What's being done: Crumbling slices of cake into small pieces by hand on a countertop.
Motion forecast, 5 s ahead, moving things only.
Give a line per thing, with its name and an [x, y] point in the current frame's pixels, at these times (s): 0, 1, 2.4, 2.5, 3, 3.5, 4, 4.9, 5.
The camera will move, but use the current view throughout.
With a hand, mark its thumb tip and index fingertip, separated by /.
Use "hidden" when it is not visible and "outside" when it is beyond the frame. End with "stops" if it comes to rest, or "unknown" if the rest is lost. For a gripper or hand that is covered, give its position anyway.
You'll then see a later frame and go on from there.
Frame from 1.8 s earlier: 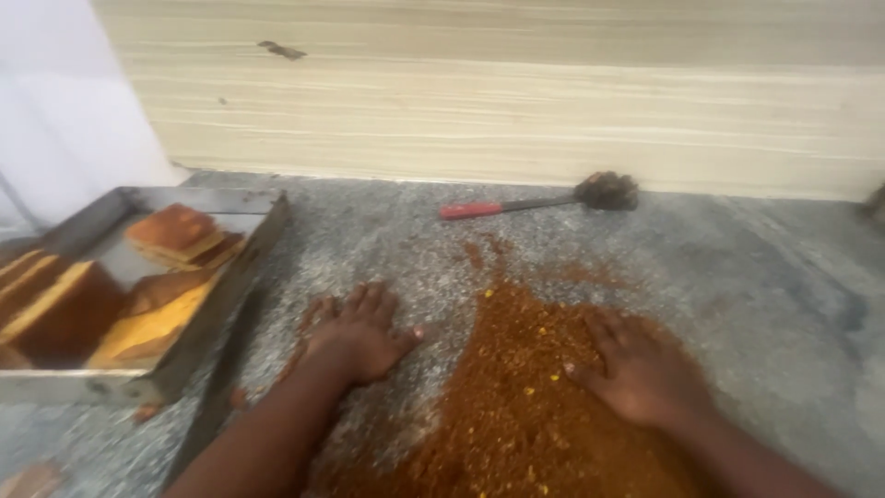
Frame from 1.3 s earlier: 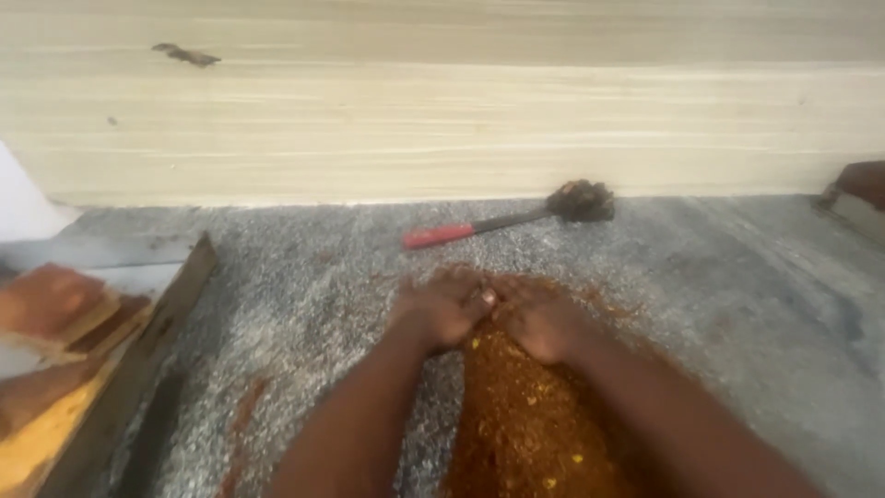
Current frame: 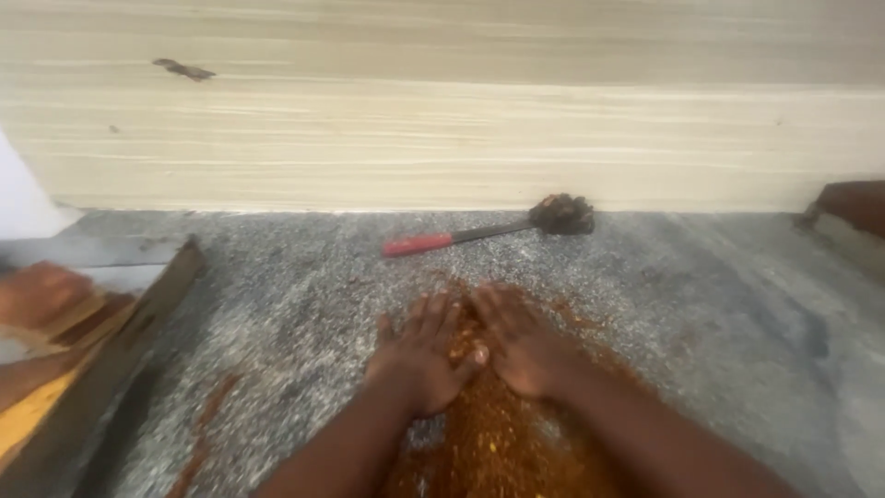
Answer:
pile of brown cake crumbs: [505, 422] [519, 494] [497, 418] [494, 398] [496, 407] [506, 453] [485, 399] [487, 399] [494, 401]
left hand: [487, 351]/[460, 303] [493, 490]/[467, 403] [427, 373]/[389, 329] [431, 336]/[393, 296] [493, 367]/[465, 324] [369, 472]/[334, 395] [477, 280]/[467, 267] [464, 330]/[434, 290] [463, 309]/[432, 273]
right hand: [486, 350]/[484, 290] [552, 469]/[529, 388] [530, 364]/[544, 314] [521, 340]/[535, 296] [480, 366]/[475, 312] [626, 455]/[626, 380] [471, 296]/[484, 274] [485, 321]/[501, 280] [464, 308]/[478, 272]

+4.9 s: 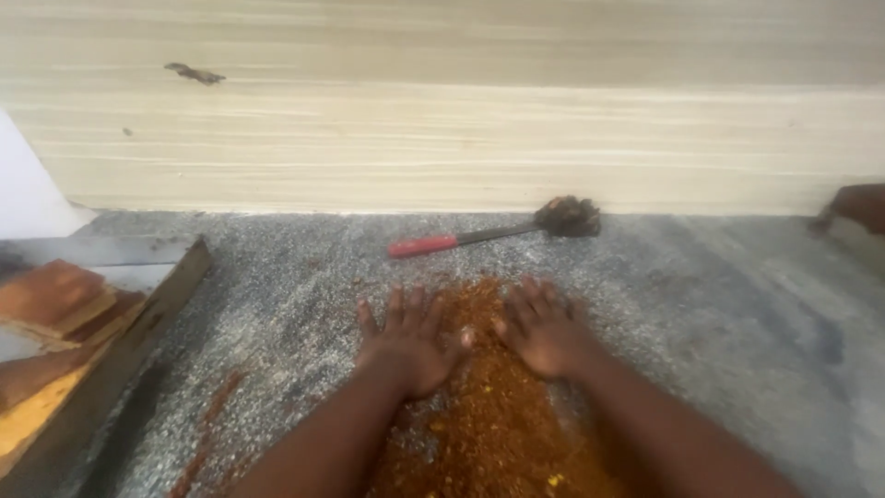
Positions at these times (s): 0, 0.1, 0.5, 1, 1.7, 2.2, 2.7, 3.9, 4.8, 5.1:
pile of brown cake crumbs: [495, 408] [503, 410] [493, 440] [488, 497] [485, 423] [479, 423] [476, 436] [490, 430] [476, 386] [478, 381]
left hand: [474, 338]/[443, 295] [472, 316]/[440, 278] [471, 389]/[442, 341] outside/[257, 445] [492, 358]/[460, 306] [448, 400]/[417, 343] [386, 435]/[354, 370] [471, 477]/[455, 403] [487, 388]/[469, 338] [472, 314]/[463, 285]
right hand: [494, 328]/[510, 286] [472, 314]/[487, 277] [505, 391]/[503, 344] [623, 473]/[633, 421] [463, 356]/[473, 300] [505, 390]/[503, 337] [582, 426]/[589, 358] [540, 487]/[532, 396] [480, 383]/[482, 328] [473, 318]/[476, 289]

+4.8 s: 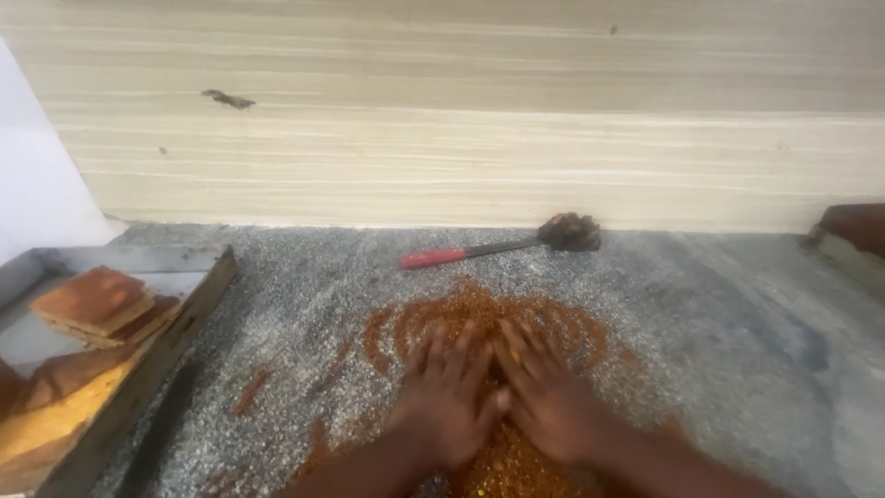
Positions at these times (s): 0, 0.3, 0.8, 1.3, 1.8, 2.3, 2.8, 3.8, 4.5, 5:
pile of brown cake crumbs: [495, 394] [496, 390] [494, 406] [486, 389] [494, 411] [492, 374] [489, 415] [506, 414] outside outside
left hand: [507, 397]/[487, 346] [490, 322]/[480, 293] [472, 460]/[458, 399] [472, 345]/[447, 302] [430, 468]/[434, 407] [473, 311]/[446, 275] [481, 457]/[474, 398] [518, 314]/[498, 296] [480, 421]/[463, 368] [501, 456]/[486, 414]
right hand: [498, 392]/[500, 336] [490, 326]/[491, 297] [532, 440]/[523, 381] [505, 345]/[523, 303] [581, 449]/[566, 391] [502, 315]/[520, 278] [520, 451]/[498, 400] [502, 331]/[501, 320] [495, 409]/[494, 367] [534, 462]/[518, 417]

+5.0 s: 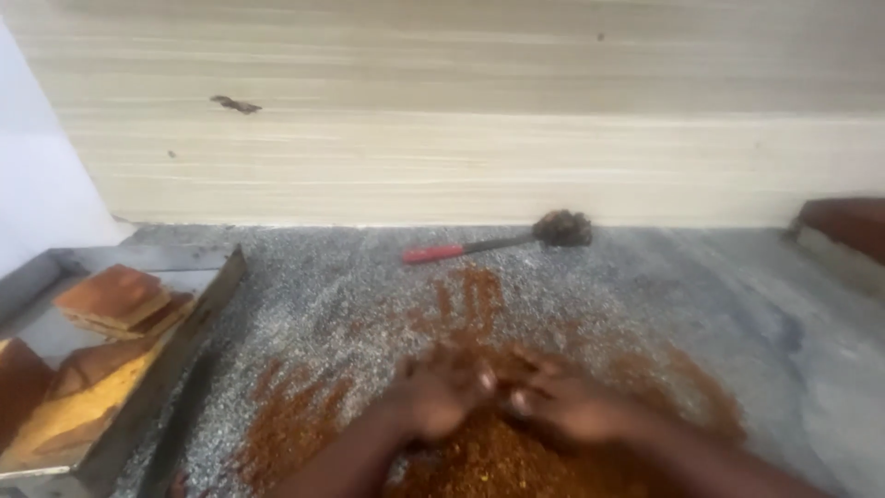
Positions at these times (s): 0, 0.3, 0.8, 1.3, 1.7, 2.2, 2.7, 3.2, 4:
pile of brown cake crumbs: [498, 436] [506, 420] [503, 434] [507, 411] [509, 411] [502, 407] [501, 385] [498, 387] [503, 382]
left hand: [494, 391]/[481, 366] outside/[501, 460] [456, 462]/[446, 406] [497, 435]/[475, 379] [526, 387]/[501, 334] [516, 444]/[475, 372] [509, 431]/[478, 359] [530, 421]/[502, 364] [514, 317]/[483, 285]
right hand: [522, 402]/[509, 371] outside/[526, 462] [566, 465]/[558, 401] [560, 425]/[558, 373] [511, 386]/[508, 332] [547, 434]/[544, 366] [544, 432]/[515, 383] [510, 406]/[492, 349] [503, 332]/[501, 287]

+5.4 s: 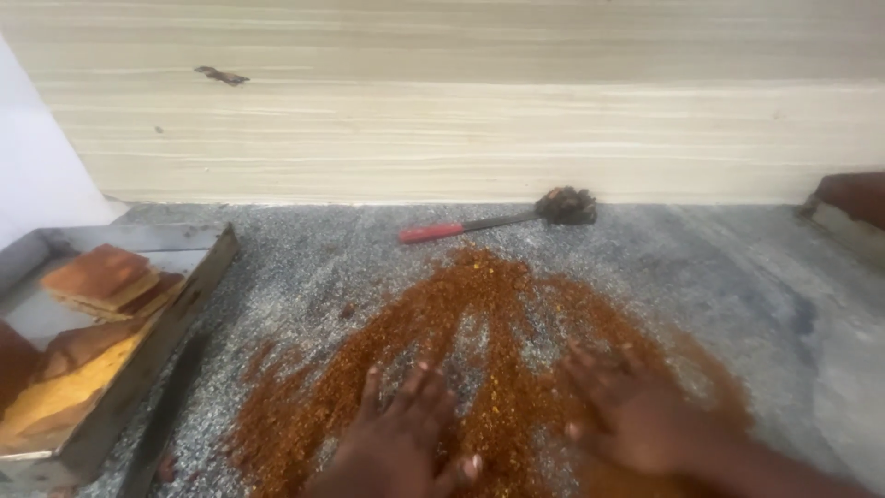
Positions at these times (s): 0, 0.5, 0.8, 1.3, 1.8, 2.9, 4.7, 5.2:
pile of brown cake crumbs: [498, 380] [494, 382] [493, 396] [486, 380] [496, 395] [486, 410] [496, 490] [491, 480]
left hand: [485, 457]/[454, 385] [496, 414]/[469, 365] [490, 362]/[461, 324] [493, 347]/[455, 307] [530, 348]/[492, 294] [446, 387]/[424, 336] unknown
right hand: [557, 430]/[556, 360] [515, 410]/[518, 348] [502, 372]/[509, 322] [495, 353]/[500, 302] [547, 342]/[557, 299] [504, 392]/[499, 336] [557, 439]/[555, 382] [553, 437]/[552, 382]

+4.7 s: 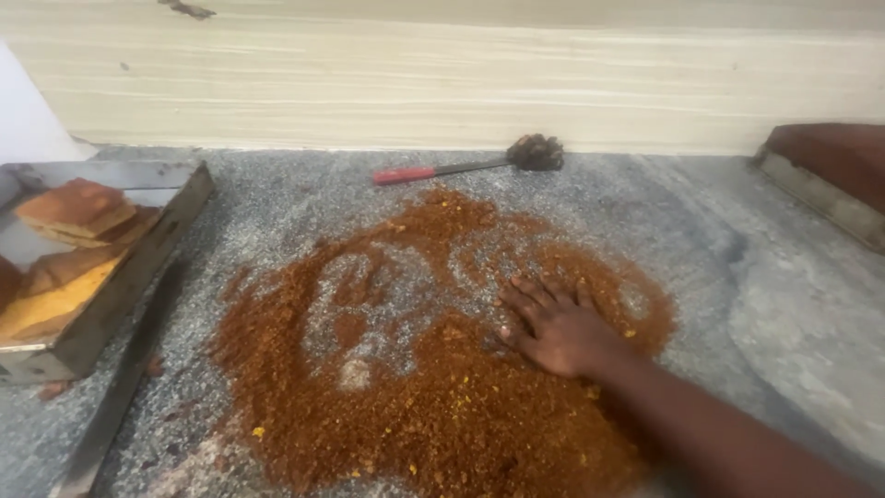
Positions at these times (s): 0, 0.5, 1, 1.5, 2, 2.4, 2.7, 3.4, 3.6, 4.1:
pile of brown cake crumbs: [449, 373] [445, 366] [452, 335] [460, 350] [448, 323] [453, 318] [461, 321] [464, 312] [455, 318] [443, 304]
right hand: [501, 329]/[504, 288] [498, 328]/[502, 289] [531, 319]/[528, 286] [534, 394]/[530, 335] [467, 433]/[464, 362] [512, 376]/[506, 317] [490, 369]/[494, 310] [489, 411]/[488, 323] [476, 348]/[487, 278] [492, 337]/[512, 278]

